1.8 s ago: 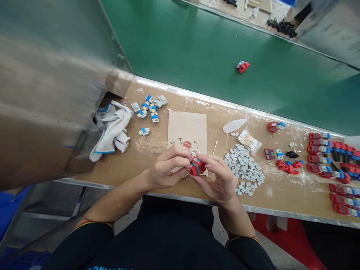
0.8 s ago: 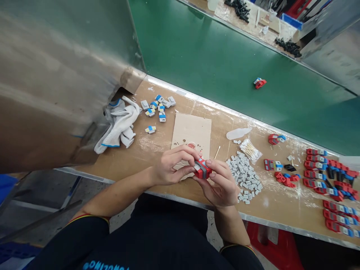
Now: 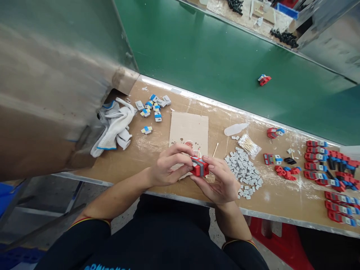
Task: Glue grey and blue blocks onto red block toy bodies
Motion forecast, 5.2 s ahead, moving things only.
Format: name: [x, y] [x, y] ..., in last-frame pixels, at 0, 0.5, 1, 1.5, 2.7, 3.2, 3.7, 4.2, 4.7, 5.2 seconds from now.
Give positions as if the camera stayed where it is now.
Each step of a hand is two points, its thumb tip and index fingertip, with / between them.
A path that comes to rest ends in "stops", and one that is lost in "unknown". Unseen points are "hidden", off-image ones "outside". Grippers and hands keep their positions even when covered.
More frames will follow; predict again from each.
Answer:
red block toy body: [200, 167] [199, 173] [198, 174] [199, 175] [195, 174] [195, 169] [189, 168] [184, 139] [178, 137] [174, 129]
wooden glue swab stick: hidden hidden hidden hidden hidden hidden hidden [213, 164] [199, 157] [196, 155]
left hand: [194, 168]/[192, 167] [190, 175]/[191, 175] [191, 177]/[193, 177] [190, 177]/[190, 175] [186, 178]/[190, 176] [188, 174]/[191, 171] [184, 169]/[188, 168] [185, 155]/[178, 137] [183, 146]/[176, 132] [177, 136]/[173, 125]
right hand: [193, 173]/[206, 164] [192, 178]/[204, 173] [189, 181]/[200, 177] [189, 183]/[202, 181] [191, 181]/[196, 185] [191, 178]/[194, 184] [185, 175]/[183, 176] [218, 160]/[214, 153] [200, 159]/[198, 162] [196, 154]/[193, 155]

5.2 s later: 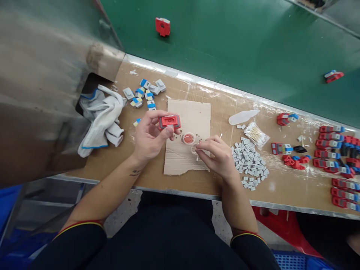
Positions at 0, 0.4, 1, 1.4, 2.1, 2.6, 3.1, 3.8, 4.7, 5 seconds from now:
red block toy body: [170, 121] [175, 129] [191, 156] [192, 158] [191, 157] [190, 156] [185, 145] [189, 152] stops
wooden glue swab stick: [197, 149] [200, 149] [212, 160] [206, 158] [207, 157] [216, 155] [196, 150] [208, 153] [206, 154] [205, 156]
left hand: [174, 130]/[168, 116] [184, 142]/[177, 122] [198, 169]/[198, 152] [198, 170]/[197, 153] [198, 170]/[199, 153] [197, 164]/[197, 150] [193, 157]/[189, 141] [196, 160]/[196, 150] stops
right hand: [197, 148]/[194, 150] [204, 147]/[202, 151] [223, 161]/[230, 165] [215, 160]/[222, 164] [216, 159]/[221, 164] [229, 158]/[235, 162] [198, 151]/[198, 157] [214, 156]/[219, 160] [213, 156]/[218, 161] [212, 158]/[216, 162]

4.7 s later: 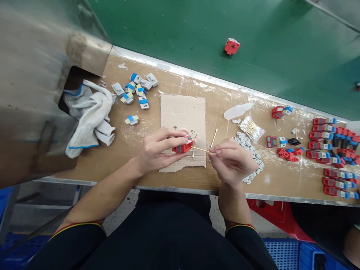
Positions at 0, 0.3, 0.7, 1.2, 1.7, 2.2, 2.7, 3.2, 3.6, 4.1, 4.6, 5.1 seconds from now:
red block toy body: [183, 146] [183, 146] [184, 147] [181, 144] [185, 151] [187, 156] [186, 156] [186, 153] stops
wooden glue swab stick: [201, 149] [199, 152] [195, 155] [198, 146] [211, 151] [195, 157] [193, 159] [195, 160] [195, 159] [200, 158] [198, 159] [215, 154]
left hand: [189, 153]/[189, 144] [190, 153]/[189, 144] [192, 155]/[188, 146] [187, 155]/[182, 145] [189, 161]/[188, 150] [191, 165]/[192, 154] [191, 165]/[190, 154] [190, 161]/[191, 154] [190, 160]/[191, 154] [189, 159]/[190, 153] [190, 159]/[190, 153] [189, 159]/[187, 151]
right hand: [208, 151]/[212, 156] [207, 153]/[210, 157] [204, 157]/[207, 161] [200, 144]/[200, 150] [225, 153]/[232, 155] [203, 160]/[208, 163] [203, 160]/[205, 166] [204, 161]/[206, 166] [203, 161]/[206, 165] [212, 159]/[214, 166] [207, 160]/[211, 166] [222, 154]/[226, 159]

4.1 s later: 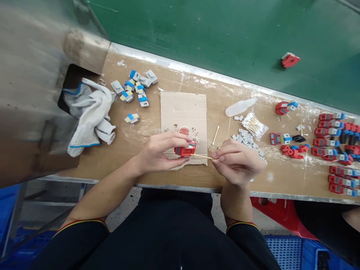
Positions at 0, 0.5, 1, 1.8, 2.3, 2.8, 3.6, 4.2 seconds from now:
red block toy body: [185, 149] [186, 150] [185, 149] [175, 136] [182, 145] [186, 150] stops
wooden glue swab stick: [201, 156] [199, 157] [217, 152] [197, 141] [210, 148] [199, 150] [199, 150] [202, 149]
left hand: [190, 157]/[191, 151] [191, 157]/[190, 151] [190, 157]/[188, 149] [182, 145]/[177, 130] [190, 156]/[183, 143] [193, 163]/[187, 149] stops
right hand: [213, 157]/[215, 164] [208, 158]/[213, 164] [224, 152]/[228, 157] [199, 141]/[197, 145] [223, 149]/[229, 151] [209, 152]/[215, 154] [208, 151]/[212, 155] [210, 149]/[216, 153]

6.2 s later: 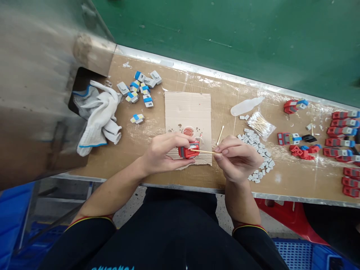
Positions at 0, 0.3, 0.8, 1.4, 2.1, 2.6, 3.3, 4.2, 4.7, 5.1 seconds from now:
wooden glue swab stick: [202, 151] [203, 151] [204, 152] [203, 152] [213, 152] [205, 154] stops
right hand: [213, 152]/[218, 158] [213, 152]/[219, 158] [214, 153]/[221, 158] [213, 153]/[218, 158] [223, 154]/[231, 157] [215, 155]/[222, 158] [214, 156]/[219, 160] stops

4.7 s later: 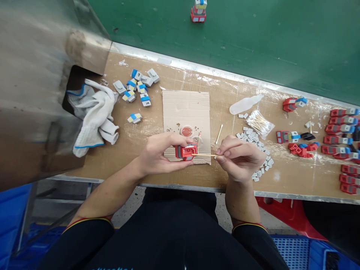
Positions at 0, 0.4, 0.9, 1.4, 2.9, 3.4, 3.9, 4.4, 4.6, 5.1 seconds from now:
red block toy body: [186, 151] [187, 151] [187, 151] [187, 151] [96, 86] [103, 91] [202, 187] [216, 229] [214, 266] outside
wooden glue swab stick: [205, 155] [203, 156] [203, 156] [205, 155] [201, 146] stops
grey, blue and yellow block: [153, 76] [153, 76] [153, 76] [153, 76] [153, 76] [179, 62] [242, 214] [218, 224] [216, 256] outside
left hand: [195, 162]/[189, 150] [196, 163]/[188, 150] [195, 164]/[188, 149] [196, 163]/[189, 148] [106, 92]/[85, 78] [119, 104]/[101, 82] [203, 212]/[200, 175] [227, 252]/[222, 243] outside unknown
right hand: [214, 156]/[220, 160] [213, 156]/[219, 160] [213, 156]/[219, 161] [216, 156]/[220, 160] [170, 83]/[154, 73] [169, 61]/[161, 59] [256, 229]/[247, 216] [229, 239]/[221, 225] [234, 261]/[223, 245] outside

